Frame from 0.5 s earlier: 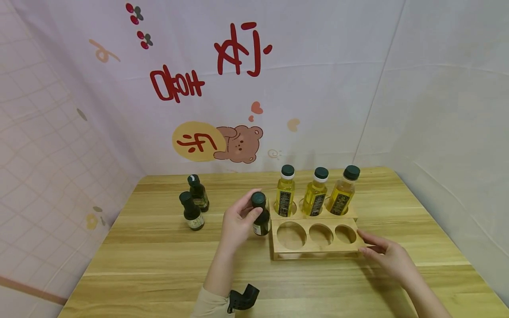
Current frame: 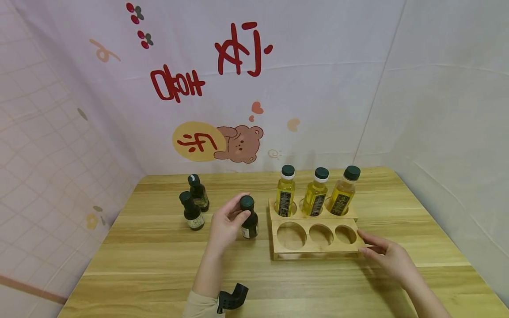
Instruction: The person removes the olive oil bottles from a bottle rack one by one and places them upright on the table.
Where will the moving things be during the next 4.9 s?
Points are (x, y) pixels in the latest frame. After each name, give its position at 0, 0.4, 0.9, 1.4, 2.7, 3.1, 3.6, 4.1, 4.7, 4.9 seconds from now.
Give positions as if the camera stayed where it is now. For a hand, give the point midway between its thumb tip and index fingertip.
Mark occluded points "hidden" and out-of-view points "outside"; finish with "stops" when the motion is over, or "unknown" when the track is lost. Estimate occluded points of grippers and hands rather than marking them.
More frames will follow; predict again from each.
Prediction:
small dark green olive oil bottle: (249, 219) (238, 220) (222, 220) (208, 223) (182, 234) stops
left hand: (251, 203) (238, 203) (221, 204) (205, 206) (178, 220) (176, 221) (177, 220) (173, 216) (180, 206) (182, 201)

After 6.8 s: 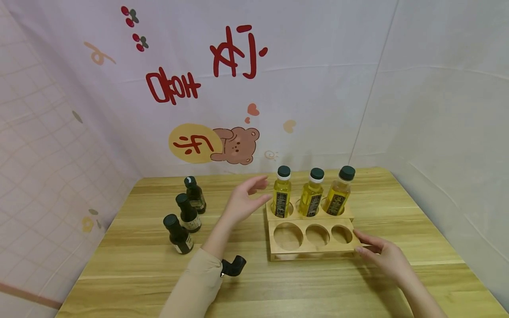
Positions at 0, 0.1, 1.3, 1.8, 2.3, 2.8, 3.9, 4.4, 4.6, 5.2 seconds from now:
clear bottle of yellow olive oil: (282, 193) (282, 193) (282, 194) (281, 193) (281, 194) (281, 189) (266, 188) (250, 191) (244, 192) (232, 192)
left hand: (271, 185) (272, 182) (287, 173) (286, 174) (285, 174) (284, 168) (266, 164) (250, 168) (242, 168) (230, 168)

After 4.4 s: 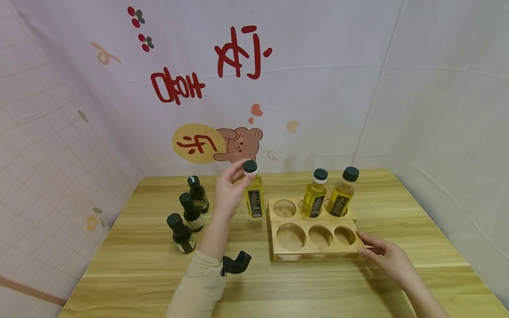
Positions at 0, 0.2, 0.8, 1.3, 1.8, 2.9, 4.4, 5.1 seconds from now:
clear bottle of yellow olive oil: (254, 191) (247, 192) (235, 191) (230, 189) (228, 189) stops
left hand: (253, 168) (245, 168) (233, 168) (229, 166) (227, 166) (223, 164) (230, 184) (253, 192)

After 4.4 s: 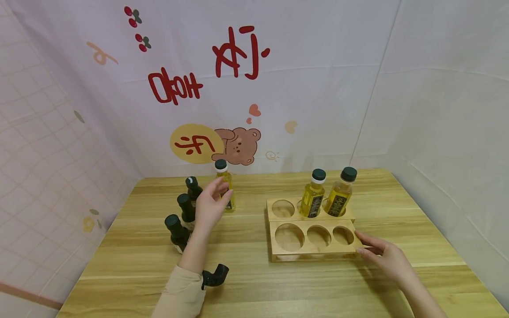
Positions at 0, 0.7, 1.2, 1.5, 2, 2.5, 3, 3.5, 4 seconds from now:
left hand: (228, 185) (251, 192) (272, 198) (281, 199) (297, 192) (311, 183) (319, 179) (323, 176) (321, 176)

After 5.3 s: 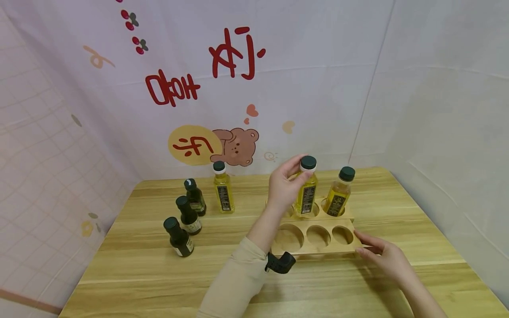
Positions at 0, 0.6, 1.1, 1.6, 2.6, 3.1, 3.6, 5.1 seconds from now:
clear bottle of yellow olive oil: (305, 188) (297, 192) (282, 195) (267, 197) (233, 206) (223, 207) stops
left hand: (312, 163) (301, 166) (285, 170) (268, 172) (230, 182) (218, 184) (216, 185) (214, 185)

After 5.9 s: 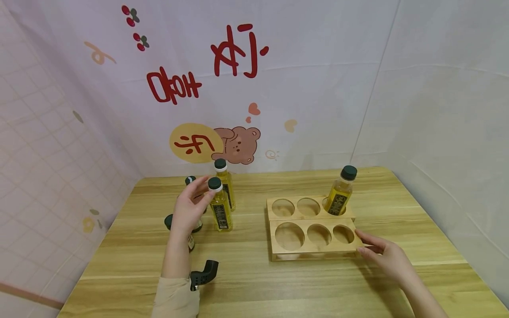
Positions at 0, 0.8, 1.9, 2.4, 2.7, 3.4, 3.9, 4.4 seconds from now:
left hand: (211, 185) (210, 202) (260, 217) (289, 217) (304, 206) (327, 192) (340, 181) (348, 172)

